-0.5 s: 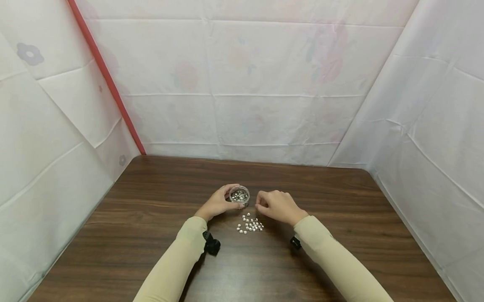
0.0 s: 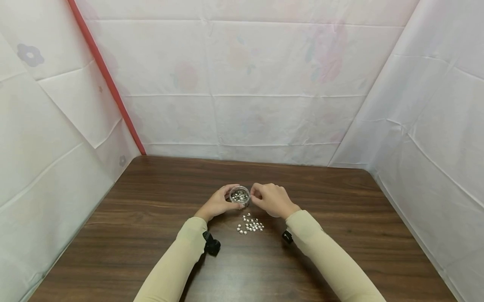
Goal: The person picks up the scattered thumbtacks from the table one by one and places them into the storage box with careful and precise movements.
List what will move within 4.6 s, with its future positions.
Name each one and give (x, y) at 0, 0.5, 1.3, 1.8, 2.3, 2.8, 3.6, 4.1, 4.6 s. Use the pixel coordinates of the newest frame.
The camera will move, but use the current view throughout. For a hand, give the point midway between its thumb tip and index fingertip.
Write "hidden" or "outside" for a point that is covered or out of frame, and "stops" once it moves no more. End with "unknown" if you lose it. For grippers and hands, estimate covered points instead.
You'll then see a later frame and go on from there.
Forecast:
silver thumbtack: (251, 197) (244, 193) (238, 194) hidden hidden hidden hidden hidden hidden
right hand: (246, 197) (237, 194) (232, 193) (235, 194) (242, 201) (254, 209) (257, 227) (257, 228) (258, 223)

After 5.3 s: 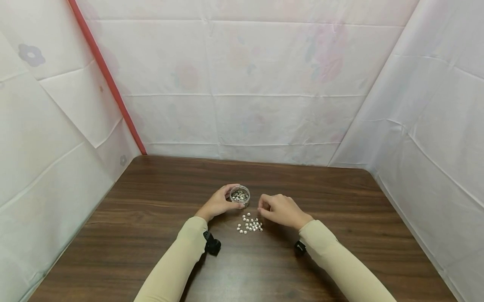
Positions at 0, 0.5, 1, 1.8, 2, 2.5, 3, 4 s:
silver thumbtack: (259, 209) (253, 201) (244, 194) (237, 190) hidden hidden hidden hidden
right hand: (253, 211) (248, 202) (237, 196) (231, 190) (233, 190) (240, 201) (242, 212) (242, 213)

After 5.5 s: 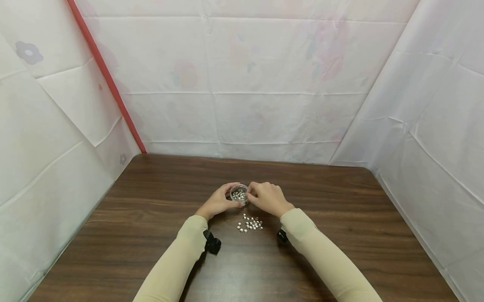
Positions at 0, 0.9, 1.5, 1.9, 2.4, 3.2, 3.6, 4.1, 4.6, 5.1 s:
silver thumbtack: (260, 221) (260, 221) (260, 221) (260, 221) (260, 221) (261, 221) (261, 221) (262, 210) (258, 203) (252, 197)
right hand: (241, 195) (234, 189) (237, 190) (242, 197) (250, 212) (255, 222) (255, 223) (257, 211) (254, 204) (248, 197)

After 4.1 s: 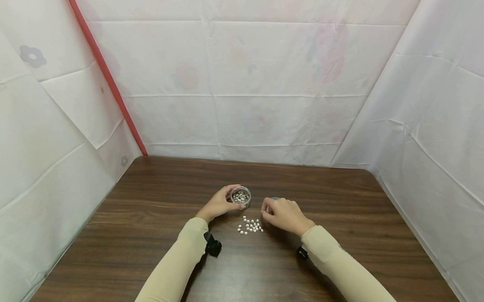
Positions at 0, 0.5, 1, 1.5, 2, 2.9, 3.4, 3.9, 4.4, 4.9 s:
silver thumbtack: (262, 212) (258, 205) (253, 198) (249, 193) (246, 191) hidden hidden hidden hidden hidden
right hand: (257, 213) (254, 206) (248, 199) (242, 193) (240, 192) (249, 201) (252, 207) (251, 217) (250, 221) (250, 221)

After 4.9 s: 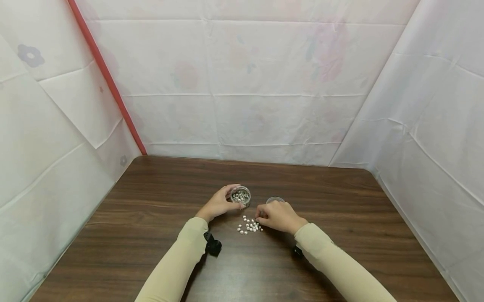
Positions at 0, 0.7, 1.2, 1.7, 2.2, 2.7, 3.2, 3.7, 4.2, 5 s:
silver thumbtack: (256, 220) (257, 213) (255, 205) (251, 198) (246, 193) (244, 192) hidden hidden hidden hidden
right hand: (250, 221) (251, 214) (250, 206) (245, 198) (240, 194) (238, 193) (241, 196) (245, 206) (246, 214) (245, 220)

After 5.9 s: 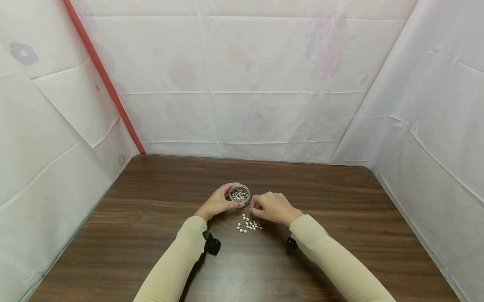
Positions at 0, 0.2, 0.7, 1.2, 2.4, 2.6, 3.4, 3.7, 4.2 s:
silver thumbtack: (251, 211) (250, 206) (247, 199) (243, 193) hidden hidden hidden hidden hidden
right hand: (245, 211) (245, 207) (241, 199) (236, 194) (241, 198) (240, 202) (239, 216) stops

